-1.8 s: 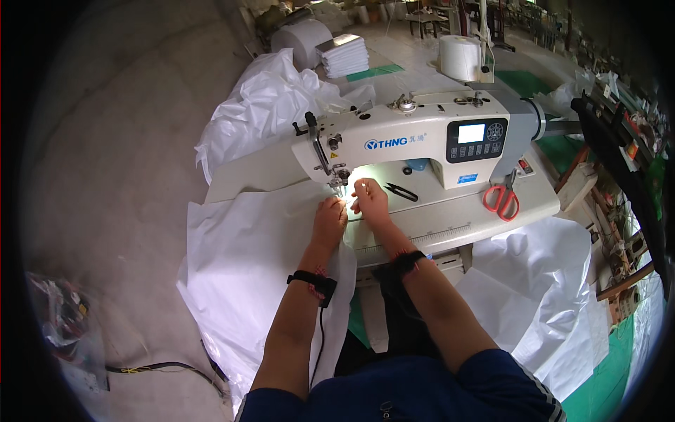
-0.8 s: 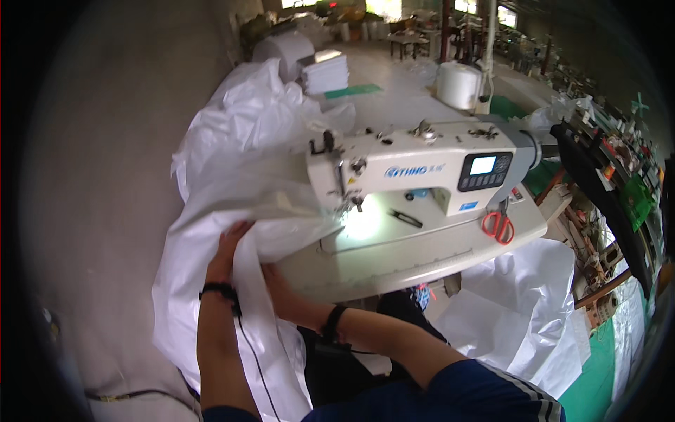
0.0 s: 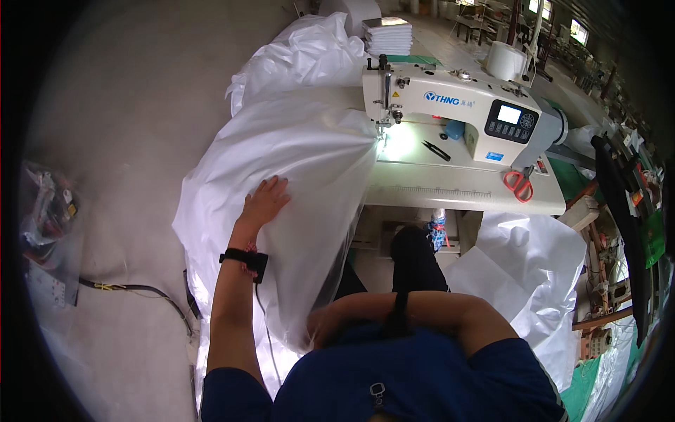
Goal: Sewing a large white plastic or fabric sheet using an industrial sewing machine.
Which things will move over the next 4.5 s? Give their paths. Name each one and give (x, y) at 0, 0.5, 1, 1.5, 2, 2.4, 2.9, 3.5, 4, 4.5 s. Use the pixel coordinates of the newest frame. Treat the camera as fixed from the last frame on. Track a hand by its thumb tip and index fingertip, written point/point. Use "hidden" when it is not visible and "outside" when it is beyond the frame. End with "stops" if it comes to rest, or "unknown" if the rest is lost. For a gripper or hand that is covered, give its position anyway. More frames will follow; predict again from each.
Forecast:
large white plastic sheet: (274, 216) (276, 217) (282, 214) (281, 217) (280, 215) (285, 219) (286, 208) (292, 204) (291, 201) (294, 187)
left hand: (291, 199)/(286, 180) (308, 258)/(309, 238) (309, 260)/(308, 260) (320, 246)/(313, 244) (331, 262)/(325, 262) (341, 265)/(334, 270) (345, 268)/(344, 268) (375, 256)/(371, 257) (375, 255)/(369, 256) (378, 224)/(374, 223)
right hand: (319, 346)/(315, 343) (335, 254)/(337, 263) (302, 283)/(304, 287) (291, 298)/(284, 295) (344, 291)/(343, 285) (342, 290)/(359, 282) (336, 300)/(331, 302) (388, 157)/(393, 158) (380, 179)/(384, 173) (383, 196)/(388, 182)

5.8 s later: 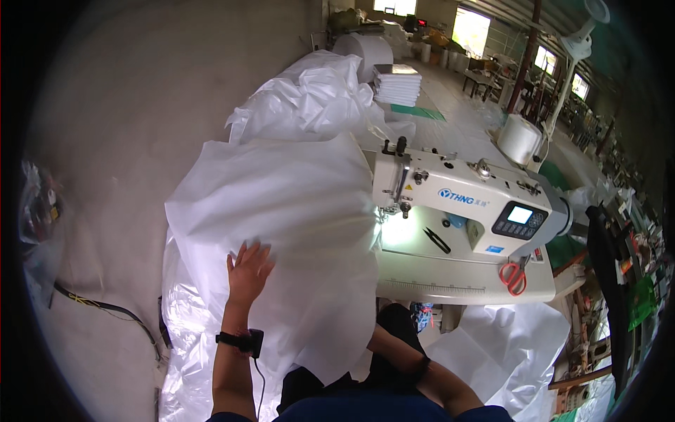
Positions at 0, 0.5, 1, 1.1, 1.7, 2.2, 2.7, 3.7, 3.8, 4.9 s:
large white plastic sheet: (280, 248) (285, 233) (277, 242) (277, 248) (272, 281) (278, 297) (264, 305) (245, 289) (243, 290) (270, 284)
left hand: (271, 266)/(266, 249) (270, 220)/(272, 205) (254, 233)/(251, 224) (247, 239)/(245, 226) (328, 313)/(320, 302) (325, 363)/(320, 359) (300, 354)/(291, 353) (256, 320)/(256, 314) (256, 321)/(256, 315) (310, 374)/(301, 375)
right hand: (339, 329)/(333, 322) (321, 293)/(314, 285) (280, 336)/(268, 328) (276, 349)/(263, 341) (349, 331)/(339, 329) (327, 368)/(319, 368) (299, 394)/(295, 391) (282, 338)/(292, 345) (278, 338)/(287, 346) (310, 412)/(302, 406)

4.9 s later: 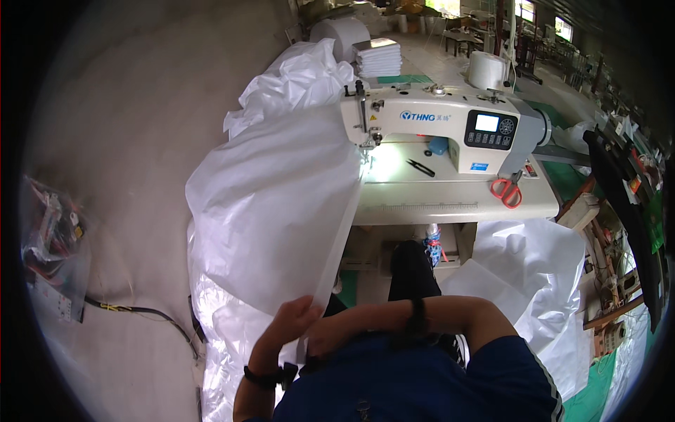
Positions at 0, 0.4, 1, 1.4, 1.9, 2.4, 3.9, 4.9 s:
large white plastic sheet: (274, 227) (280, 219) (284, 204) (287, 200) (292, 197) (286, 200) (279, 198) (280, 214)
left hand: (319, 308)/(311, 311) (357, 321)/(346, 325) (352, 290)/(343, 296) (363, 263)/(363, 267) (323, 239)/(312, 219) (273, 197)/(267, 188) (275, 219)/(265, 198) (343, 334)/(347, 321)
right hand: (327, 356)/(319, 352) (363, 192)/(368, 188) (362, 220)/(372, 197) (363, 226)/(374, 202) (366, 230)/(375, 205) (367, 210)/(371, 193) (367, 181)/(369, 181) (346, 238)/(340, 247)

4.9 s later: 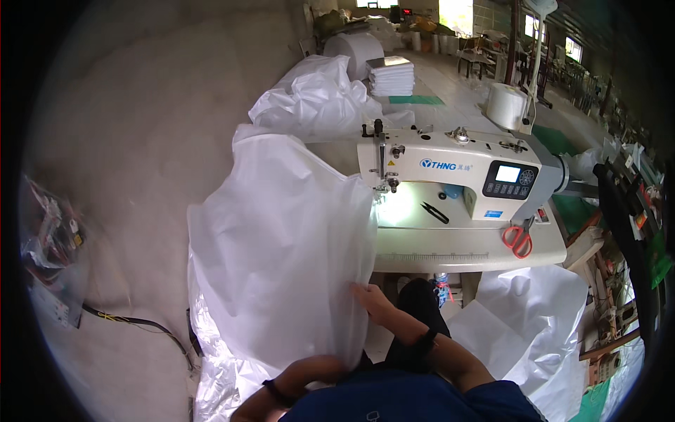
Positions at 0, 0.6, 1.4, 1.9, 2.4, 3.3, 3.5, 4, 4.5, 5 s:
large white plastic sheet: (283, 258) (281, 254) (282, 208) (278, 244) (272, 250) (266, 250) (264, 253) (262, 260) (267, 244) (271, 243)
left hand: (344, 383)/(348, 370) (291, 253)/(280, 239) (269, 203)/(268, 201) (257, 241)/(255, 230) (279, 301)/(278, 279) (222, 264)/(225, 261) (231, 289)/(255, 277) (226, 283)/(236, 272) (224, 258)/(229, 254) (238, 251)/(234, 246)
right hand: (349, 284)/(343, 290) (347, 315)/(343, 310) (271, 238)/(272, 236) (300, 329)/(296, 324) (327, 313)/(318, 316) (244, 328)/(235, 326) (251, 339)/(241, 334) (339, 280)/(324, 280) (256, 277)/(263, 275) (232, 318)/(217, 296)

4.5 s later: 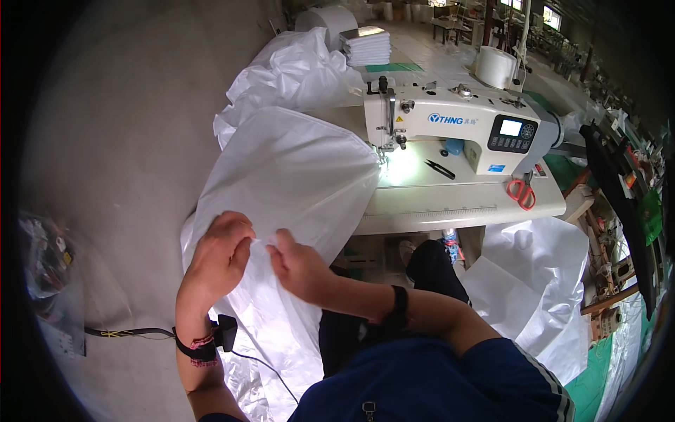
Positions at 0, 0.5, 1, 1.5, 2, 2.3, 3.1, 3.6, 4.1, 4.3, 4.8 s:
large white plastic sheet: (285, 211) (284, 211) (273, 206) (276, 231) (275, 224) (283, 233) (297, 228) (295, 220) (299, 229) stops
left hand: (239, 232)/(244, 227) (248, 226)/(243, 221) (258, 254)/(264, 250) (271, 266)/(270, 264) (277, 270)/(276, 265) (294, 285)/(295, 282) (302, 279)/(299, 286) (346, 301)/(336, 307) (385, 311)/(374, 317) (398, 314)/(387, 318) (390, 192)/(394, 188)
right hand: (274, 251)/(282, 247) (250, 303)/(231, 281) (224, 269)/(222, 263) (314, 284)/(323, 292) (286, 291)/(298, 297) (295, 315)/(296, 328) (331, 304)/(329, 290) (334, 255)/(329, 251) (381, 177)/(387, 176) (384, 178)/(389, 174) (388, 191)/(391, 185)

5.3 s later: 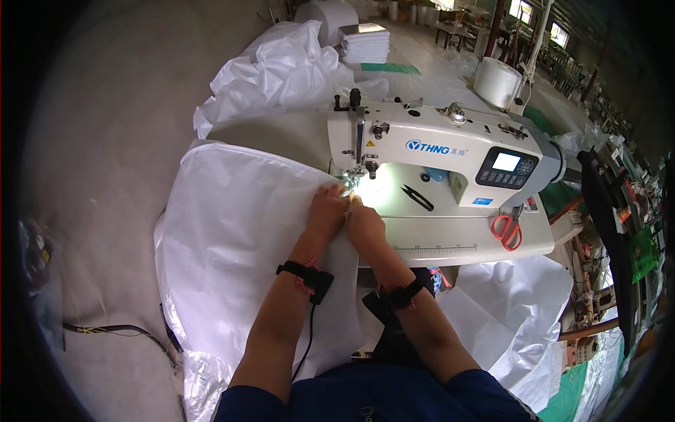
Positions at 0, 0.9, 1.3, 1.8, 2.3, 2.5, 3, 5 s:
large white plastic sheet: (253, 253) (258, 264) (254, 271) (258, 265) (252, 271) (252, 262) (254, 241) (243, 255)
left hand: (342, 205)/(348, 196) (349, 258)/(339, 258) (324, 325)/(319, 319) (327, 333)/(323, 329) (346, 325)/(338, 320) (347, 308)/(341, 301) (310, 284)/(306, 269) (222, 227)/(221, 216)
right hand: (351, 214)/(356, 206) (350, 281)/(354, 271) (331, 314)/(323, 308) (316, 290)/(313, 279) (348, 252)/(355, 230) (351, 253)/(357, 231) (351, 223)/(356, 214) (310, 311)/(292, 316)

